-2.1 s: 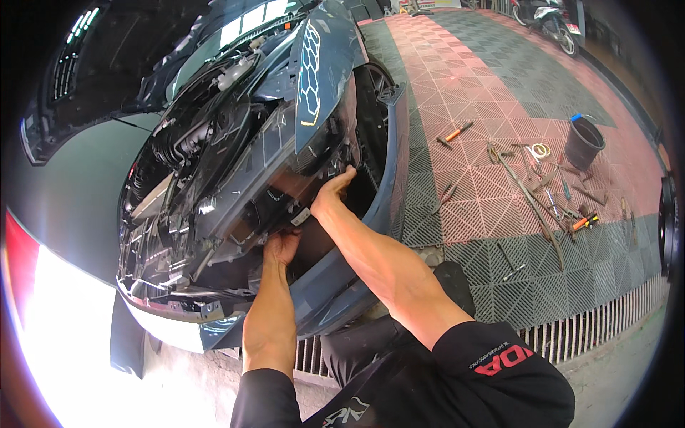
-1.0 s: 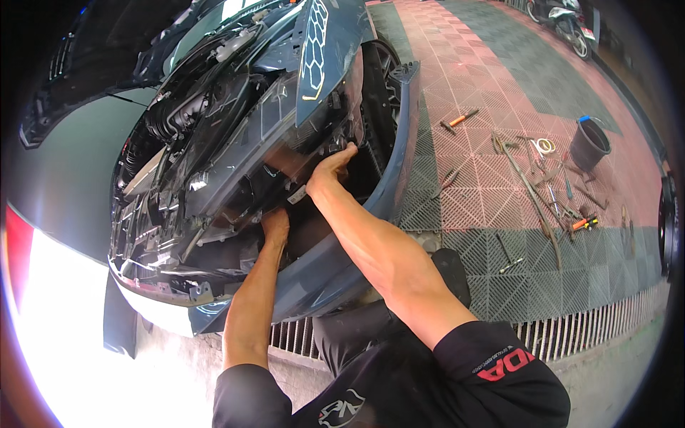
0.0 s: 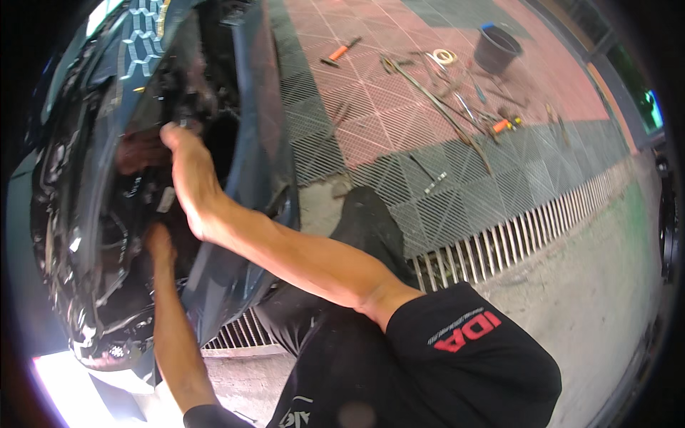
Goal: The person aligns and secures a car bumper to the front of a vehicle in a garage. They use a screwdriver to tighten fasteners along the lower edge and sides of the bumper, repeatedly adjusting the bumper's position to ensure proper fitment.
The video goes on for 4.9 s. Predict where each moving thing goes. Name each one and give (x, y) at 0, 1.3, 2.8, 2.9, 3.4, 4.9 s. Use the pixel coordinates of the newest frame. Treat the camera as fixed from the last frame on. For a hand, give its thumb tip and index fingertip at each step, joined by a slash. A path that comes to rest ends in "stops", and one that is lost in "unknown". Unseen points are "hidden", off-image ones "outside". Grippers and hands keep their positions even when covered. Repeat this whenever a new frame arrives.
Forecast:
T-handle socket wrench: (426, 171) (374, 161) hidden hidden (206, 219) hidden
car headlight assembly: (128, 182) (136, 202) (139, 161) (134, 159) (130, 173) (127, 184)
left hand: (162, 219)/(166, 212) (178, 197)/(181, 189) (169, 183)/(171, 173) (169, 184)/(170, 173) (169, 185)/(160, 174) (161, 195)/(161, 188)
right hand: (180, 127)/(166, 137) (363, 192)/(356, 170) (185, 233)/(192, 226) (185, 233)/(191, 226) (186, 223)/(186, 224) (187, 225)/(189, 226)

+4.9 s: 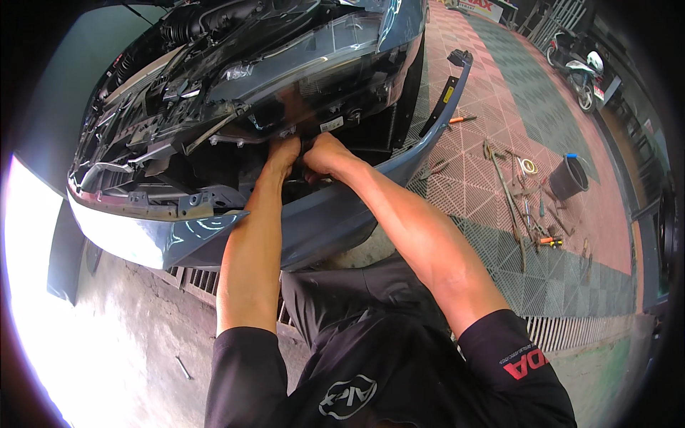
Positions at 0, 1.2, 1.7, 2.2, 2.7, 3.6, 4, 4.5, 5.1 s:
T-handle socket wrench: hidden (296, 170) (293, 163) (291, 166) (293, 159) (282, 153) (262, 158) (268, 162) (273, 168)
left hand: (300, 124)/(295, 120) (285, 160)/(291, 163) (290, 161)/(292, 156) (290, 168)/(289, 158) (296, 163)/(294, 156) (285, 164)/(268, 160) (251, 148)/(260, 158) (261, 153)/(259, 157) (278, 159)/(278, 170)
right hand: (307, 161)/(305, 164) (289, 146)/(290, 147) (356, 111)/(348, 115) (399, 78)/(370, 71) (405, 88)/(377, 85) (408, 83)/(373, 90) (383, 88)/(353, 97) (390, 88)/(358, 95) (394, 87)/(362, 95)

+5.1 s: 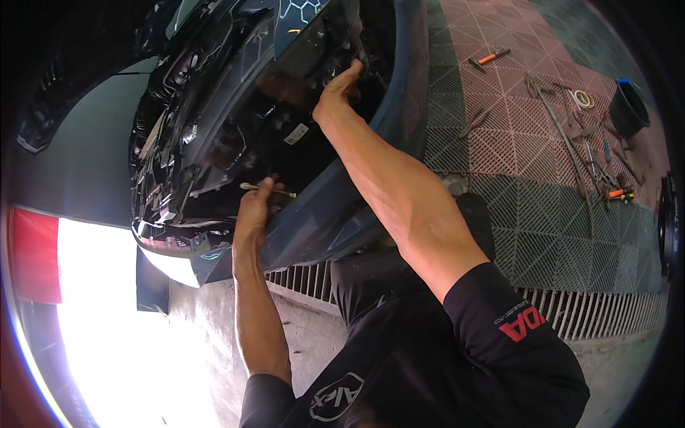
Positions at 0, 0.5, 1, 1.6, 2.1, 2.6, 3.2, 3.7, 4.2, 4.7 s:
left hand: (268, 179)/(279, 183) (276, 186)/(277, 186) (275, 186)/(237, 182) (271, 185)/(243, 181) (261, 192)/(252, 184) (262, 191)/(266, 183) (273, 182)/(269, 186) (264, 184)/(265, 187) (275, 192)/(268, 170) (270, 183)/(266, 177)

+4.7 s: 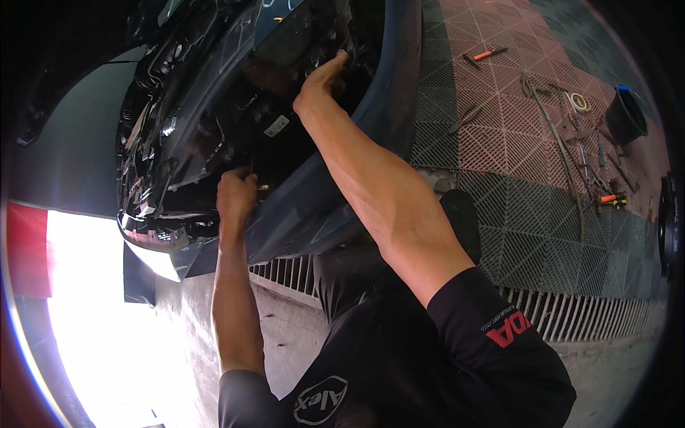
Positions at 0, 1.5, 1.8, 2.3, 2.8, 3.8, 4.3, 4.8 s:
left hand: (251, 176)/(248, 169) (251, 178)/(227, 176) (252, 172)/(249, 172) (250, 180)/(252, 169) (247, 188)/(251, 156) (247, 177)/(240, 180) (249, 180)/(242, 182) (253, 180)/(251, 168)
right hand: (351, 50)/(327, 74) (349, 46)/(326, 47) (347, 45)/(323, 44) (349, 50)/(324, 72) (345, 52)/(329, 79) (346, 52)/(322, 71) (347, 48)/(326, 62) (348, 44)/(325, 51)

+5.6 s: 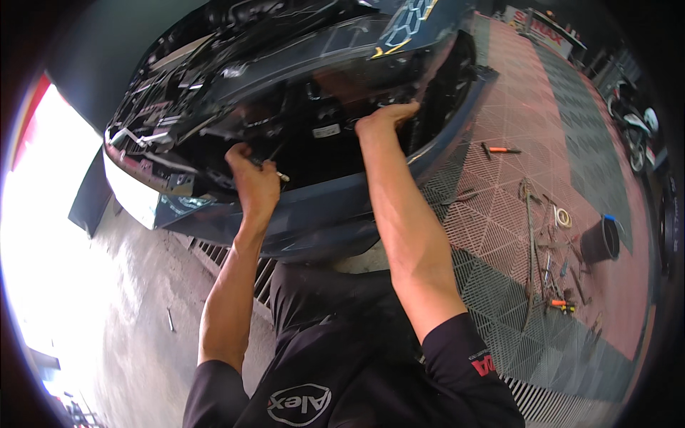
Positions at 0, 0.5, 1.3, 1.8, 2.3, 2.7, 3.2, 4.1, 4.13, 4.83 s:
T-handle socket wrench: (270, 160) (265, 162) (280, 152) (281, 149) (286, 157) (275, 159) (263, 161) (261, 164) (260, 166) (263, 156)
car headlight assembly: (308, 86) (305, 86) (309, 87) (322, 83) (331, 92) (318, 93) (310, 95) (306, 99) stops
left hand: (262, 162)/(242, 144) (258, 160)/(263, 155) (290, 163)/(272, 141) (289, 146)/(273, 140) (296, 148)/(281, 141) (284, 147)/(274, 142) (278, 149)/(265, 150) (276, 151)/(270, 157) (274, 152)/(268, 158) (277, 147)/(277, 159)
right hand: (418, 96)/(392, 83) (413, 98)/(382, 104) (414, 99)/(391, 96) (426, 83)/(404, 89) (456, 71)/(439, 77) (467, 51)/(441, 53) (463, 35)/(443, 46) (461, 32)/(436, 23) (461, 34)/(435, 25) (453, 22)/(438, 25)

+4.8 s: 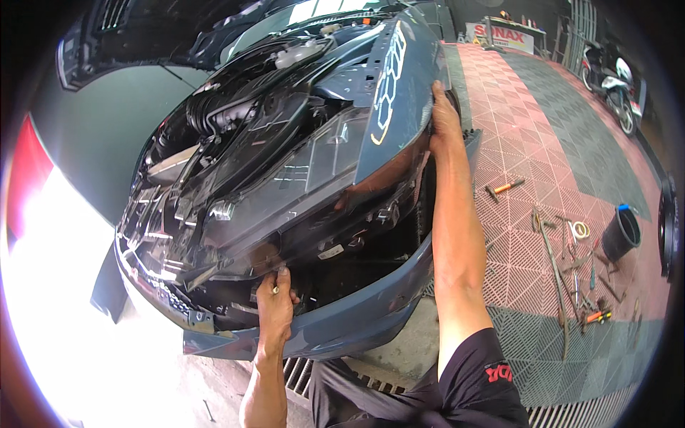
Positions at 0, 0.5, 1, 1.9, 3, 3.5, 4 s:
T-handle socket wrench: (277, 278) (287, 286) (286, 288) (296, 286) (284, 295) (302, 310) (303, 290)
left hand: (289, 268)/(292, 278) (280, 289)/(290, 273) (293, 286)/(285, 264) (295, 297)/(289, 277) (280, 308)/(293, 276) (288, 331)/(283, 317) (285, 312)/(277, 310)

